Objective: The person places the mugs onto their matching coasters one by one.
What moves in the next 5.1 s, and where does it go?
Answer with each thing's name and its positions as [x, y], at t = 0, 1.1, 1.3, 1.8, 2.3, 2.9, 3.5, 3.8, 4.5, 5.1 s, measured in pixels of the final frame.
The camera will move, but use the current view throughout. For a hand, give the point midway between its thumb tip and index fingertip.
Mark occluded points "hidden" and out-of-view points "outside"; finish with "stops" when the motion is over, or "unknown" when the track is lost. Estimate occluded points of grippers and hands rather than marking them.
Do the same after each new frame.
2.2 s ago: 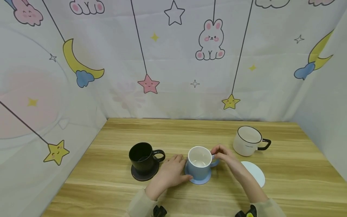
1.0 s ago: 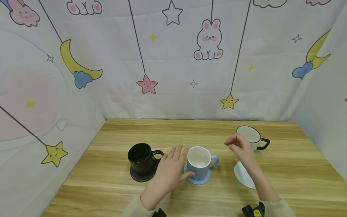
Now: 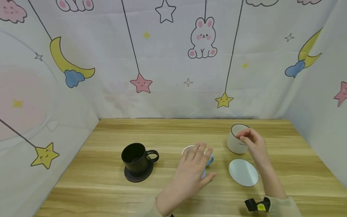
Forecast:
left hand: [210, 160] [226, 162] [229, 163] [234, 164] [234, 166] [233, 166] [234, 167] [235, 167] stops
right hand: [235, 135] [248, 133] [249, 133] [252, 133] [255, 134] [257, 133] [256, 133] [252, 134] [249, 135] [250, 138]

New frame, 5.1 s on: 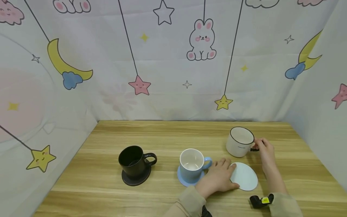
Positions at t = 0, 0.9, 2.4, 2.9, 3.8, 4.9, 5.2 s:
white mug with black rim and handle: [240, 142] [240, 142] [245, 142] [244, 143] [246, 146] [253, 157] [253, 160]
right hand: [250, 141] [252, 141] [260, 142] [260, 142] [262, 143] [271, 153] [271, 156]

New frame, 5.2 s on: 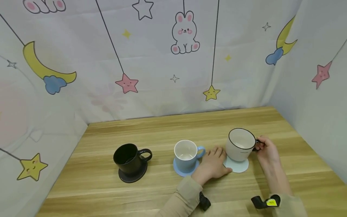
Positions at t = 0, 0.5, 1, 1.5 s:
white mug with black rim and handle: [240, 145] [241, 149] [240, 151] [240, 152]

